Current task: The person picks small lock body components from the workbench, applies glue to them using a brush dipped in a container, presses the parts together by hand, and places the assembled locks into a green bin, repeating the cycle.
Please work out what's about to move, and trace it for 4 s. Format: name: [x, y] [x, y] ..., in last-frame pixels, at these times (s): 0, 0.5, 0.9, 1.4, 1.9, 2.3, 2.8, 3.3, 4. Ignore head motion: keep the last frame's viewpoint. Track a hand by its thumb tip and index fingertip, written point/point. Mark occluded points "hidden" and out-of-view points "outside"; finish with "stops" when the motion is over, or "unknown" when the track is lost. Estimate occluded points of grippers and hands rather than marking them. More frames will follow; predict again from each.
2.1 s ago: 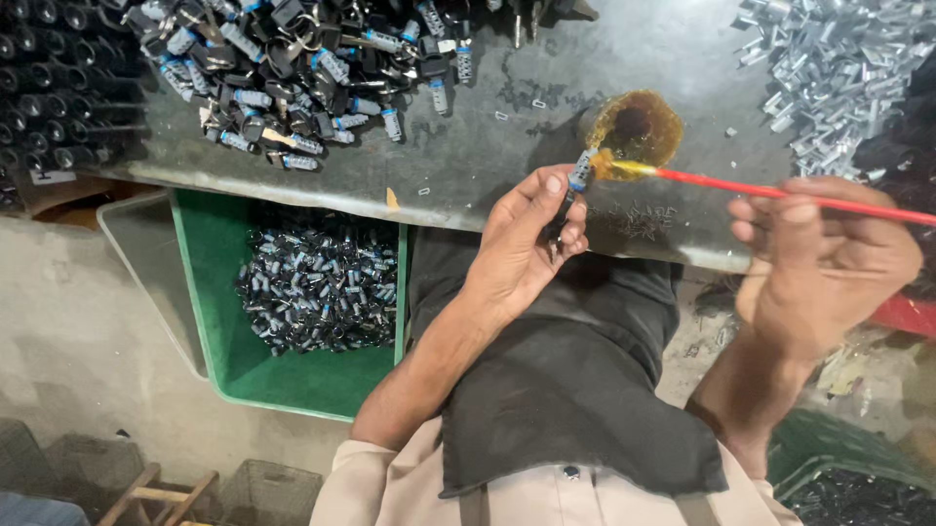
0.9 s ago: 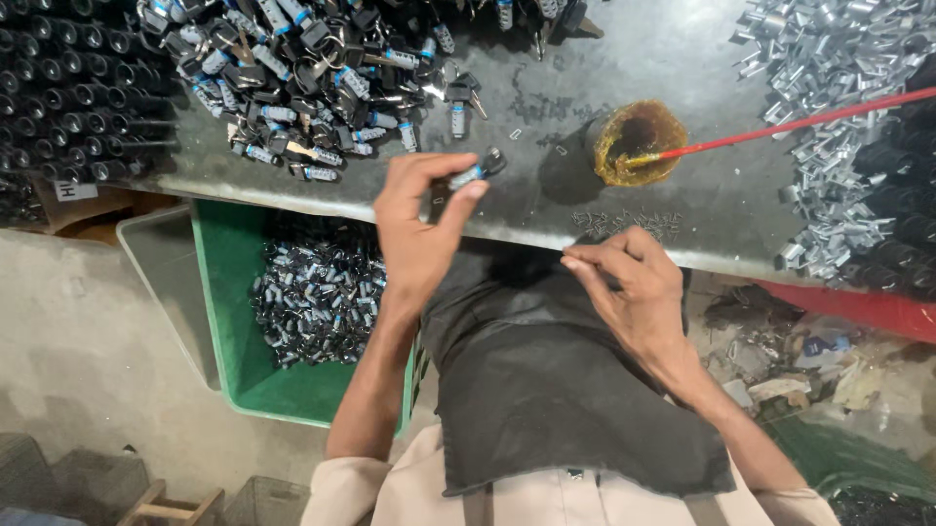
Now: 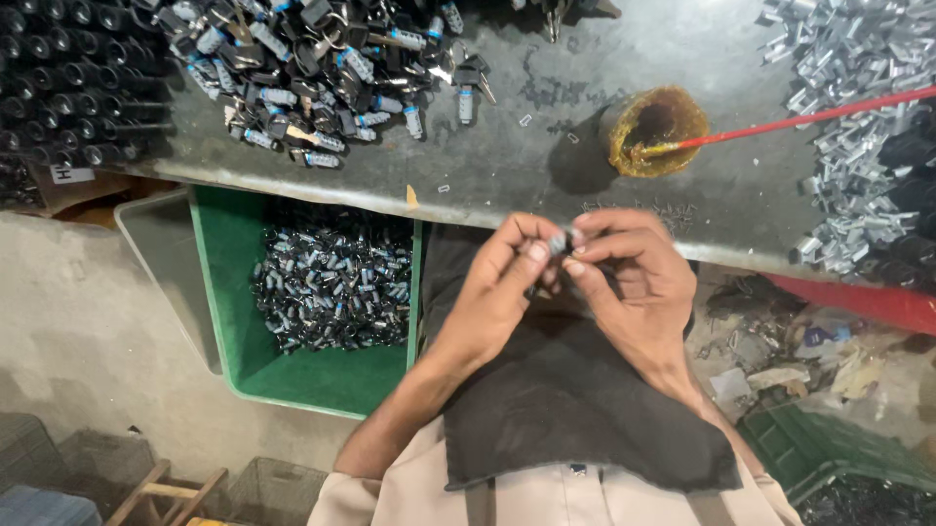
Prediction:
red-handled glue brush: [782, 123] [782, 123] [795, 104] [798, 192] [786, 118] stops
grey-blue lock cylinder with key: [556, 245] [565, 247] [586, 216] [597, 179] hidden hidden hidden hidden hidden
grey-blue lock cylinder with key: [465, 99] [465, 99] [465, 99] [465, 99] [465, 99] [462, 121] [555, 241] [560, 254] [578, 274]
left hand: [546, 247]/[558, 237] [550, 259]/[568, 241] [562, 222]/[577, 210] [567, 184]/[591, 177] [437, 225]/[415, 216] [474, 126]/[456, 113] [549, 247]/[574, 240] [555, 263]/[545, 240] [562, 268]/[587, 257]
right hand: [572, 267]/[585, 252] [576, 265]/[593, 253] [763, 133]/[814, 86] [786, 182]/[785, 174] [612, 252]/[612, 221] [567, 250]/[571, 207] [588, 266]/[595, 248] [579, 269]/[593, 262] [609, 268]/[644, 224]

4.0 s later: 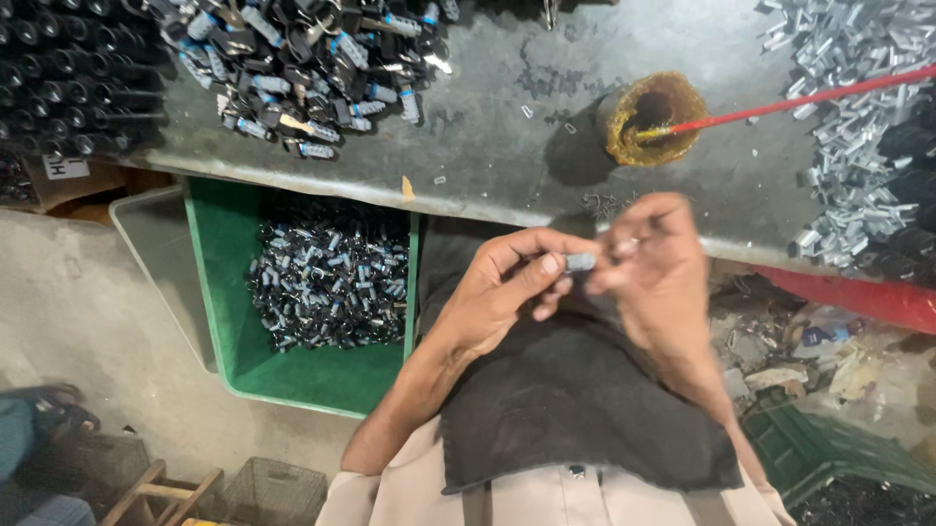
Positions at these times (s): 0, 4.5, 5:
left hand: [559, 259]/[584, 249] outside [369, 17]/outside
right hand: [607, 258]/[641, 215] outside unknown

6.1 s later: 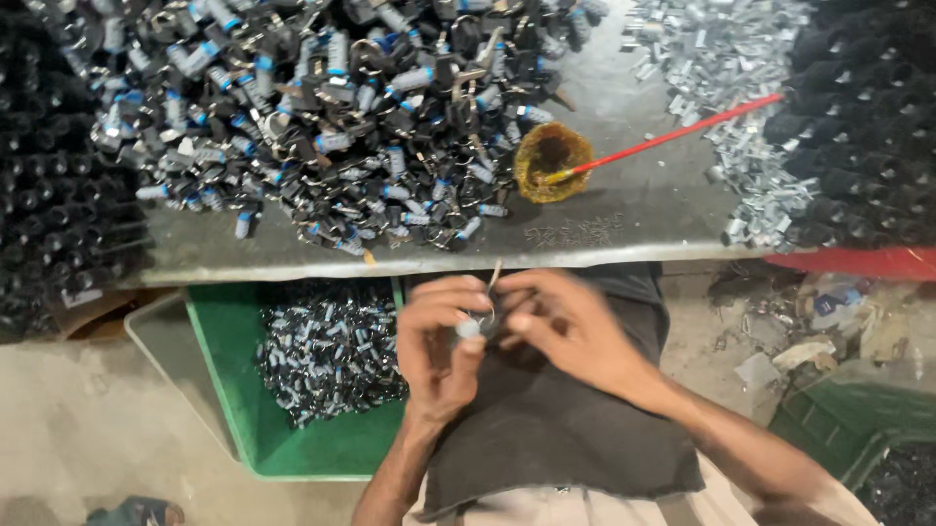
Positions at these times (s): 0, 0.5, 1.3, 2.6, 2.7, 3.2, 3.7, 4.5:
red-handled glue brush: [661, 139] [661, 139] [661, 139] [689, 167] [697, 183] [670, 141] stops
grey-blue lock cylinder with key: [472, 324] [481, 277] [554, 271] [527, 214] [527, 209] [473, 296] hidden hidden
grey-blue lock cylinder with key: [467, 229] [467, 229] [467, 229] [467, 229] [467, 229] [467, 229] [466, 230] [500, 267]
left hand: [473, 327]/[462, 311] [477, 285]/[484, 277] [544, 285]/[556, 264] [508, 224]/[523, 217] [506, 221]/[524, 214] [462, 293]/[486, 279] [467, 257]/[449, 241] [496, 272]/[517, 277]
right hand: [519, 311]/[516, 284] [600, 245]/[591, 209] [568, 283]/[579, 275] [679, 164]/[680, 154] [705, 178]/[702, 170] [662, 195]/[655, 175] [640, 268]/[637, 223] [629, 267]/[629, 217]

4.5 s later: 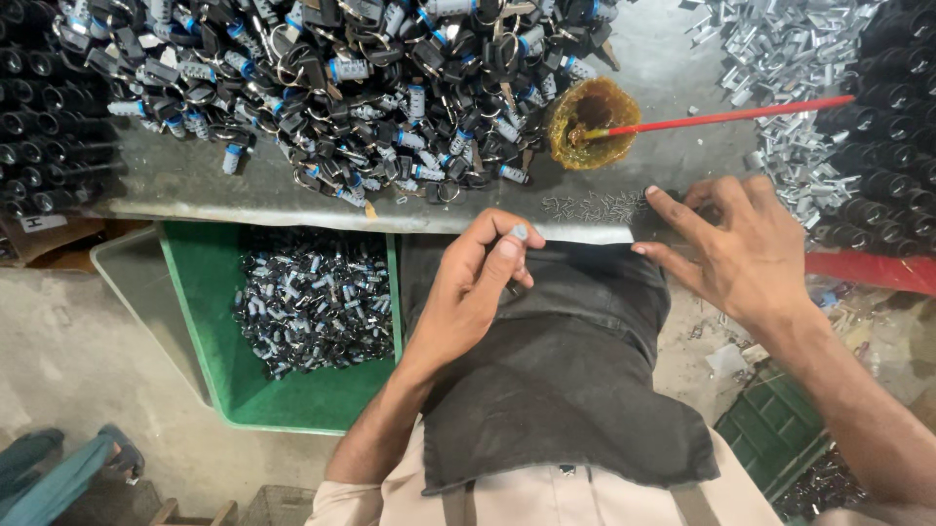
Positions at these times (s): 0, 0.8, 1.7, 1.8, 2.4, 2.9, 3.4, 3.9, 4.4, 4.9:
red-handled glue brush: [718, 117] [718, 117] [718, 117] [718, 117] [718, 117] [718, 117] [710, 142] stops
grey-blue lock cylinder with key: [518, 235] [530, 231] [548, 243] [560, 251] [573, 250] [567, 256] [547, 184] [530, 219] hidden hidden
grey-blue lock cylinder with key: [512, 174] [512, 174] [512, 174] [512, 174] [512, 174] [512, 174] [512, 174] [512, 174] [516, 201] [520, 231]
left hand: [513, 240]/[532, 248] [529, 243]/[548, 241] [546, 255]/[563, 233] [557, 259]/[573, 240] [567, 260]/[581, 240] [553, 264]/[574, 251] [525, 195]/[544, 185] [507, 227]/[533, 211] [500, 196]/[505, 175] [505, 234]/[529, 212]
right hand: [644, 249]/[653, 197] [649, 247]/[653, 196] [659, 252]/[663, 219] [660, 252]/[659, 220] [618, 270]/[629, 261] [578, 274]/[593, 260] [715, 142]/[723, 130] [719, 170]/[716, 162] [642, 256]/[643, 228] [583, 266]/[594, 259]

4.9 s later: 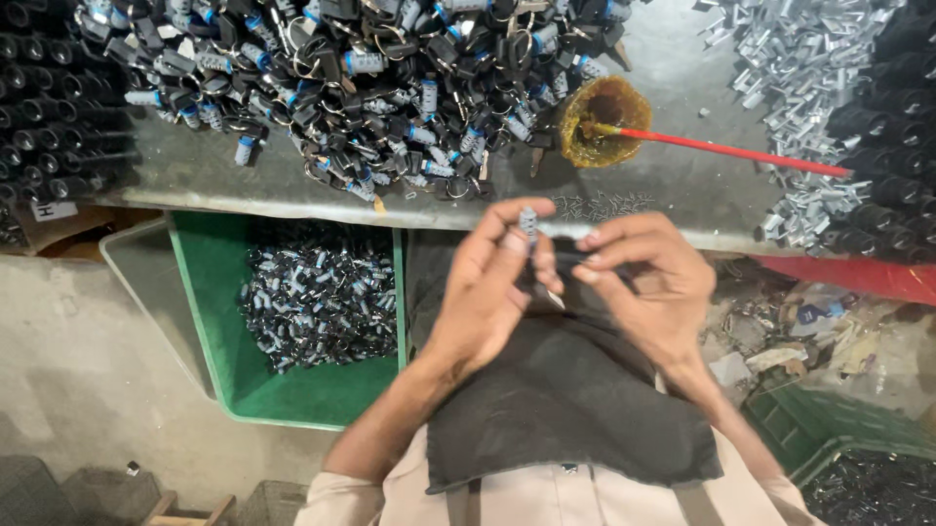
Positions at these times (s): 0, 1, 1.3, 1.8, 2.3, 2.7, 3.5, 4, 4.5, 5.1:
red-handled glue brush: [720, 149] [720, 149] [720, 149] [753, 185] [733, 108] stops
grey-blue lock cylinder with key: [528, 228] [555, 251] [556, 241] [557, 181] hidden hidden hidden hidden hidden hidden
grey-blue lock cylinder with key: hidden hidden hidden hidden hidden hidden [429, 145] [500, 236] [529, 209] [529, 231]
left hand: [513, 231]/[537, 210] [541, 257]/[571, 239] [539, 256]/[561, 229] [531, 195]/[550, 186] [405, 276]/[412, 254] [488, 156]/[464, 144] [435, 150]/[417, 139] [527, 237]/[534, 233] [536, 213]/[522, 212] [522, 244]/[533, 224]
right hand: [589, 265]/[601, 258] [569, 269]/[587, 261] [626, 230]/[674, 179] [785, 190]/[785, 186] [628, 227]/[628, 203] [545, 232]/[546, 197] [527, 250]/[528, 204] [553, 254]/[560, 238] [552, 228]/[559, 217] [544, 247]/[554, 235]

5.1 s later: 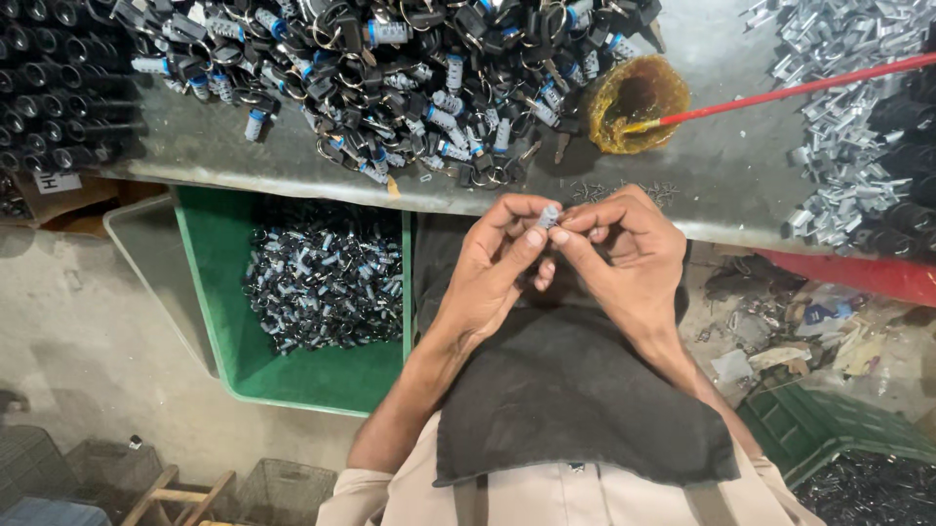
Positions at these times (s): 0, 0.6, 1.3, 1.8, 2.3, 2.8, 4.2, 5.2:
red-handled glue brush: [780, 94] [780, 94] [787, 168] [730, 39] [730, 39] [730, 39] [783, 117] [762, 52]
grey-blue lock cylinder with key: [547, 219] [565, 234] [582, 158] hidden hidden hidden hidden hidden
grey-blue lock cylinder with key: [502, 136] [502, 136] [502, 136] [502, 136] [501, 169] [500, 197] [579, 159] hidden
left hand: [541, 232]/[552, 212] [549, 241]/[572, 226] [554, 168]/[577, 160] [415, 305]/[414, 285] [523, 147]/[505, 136] [490, 191]/[526, 191] [552, 168]/[570, 159] [528, 247]/[527, 238]
right hand: [562, 237]/[574, 224] [575, 245]/[606, 226] [798, 158]/[795, 152] [587, 242]/[585, 207] [564, 236]/[565, 223] [574, 227]/[584, 217] [799, 117]/[803, 106] [629, 230]/[623, 206]

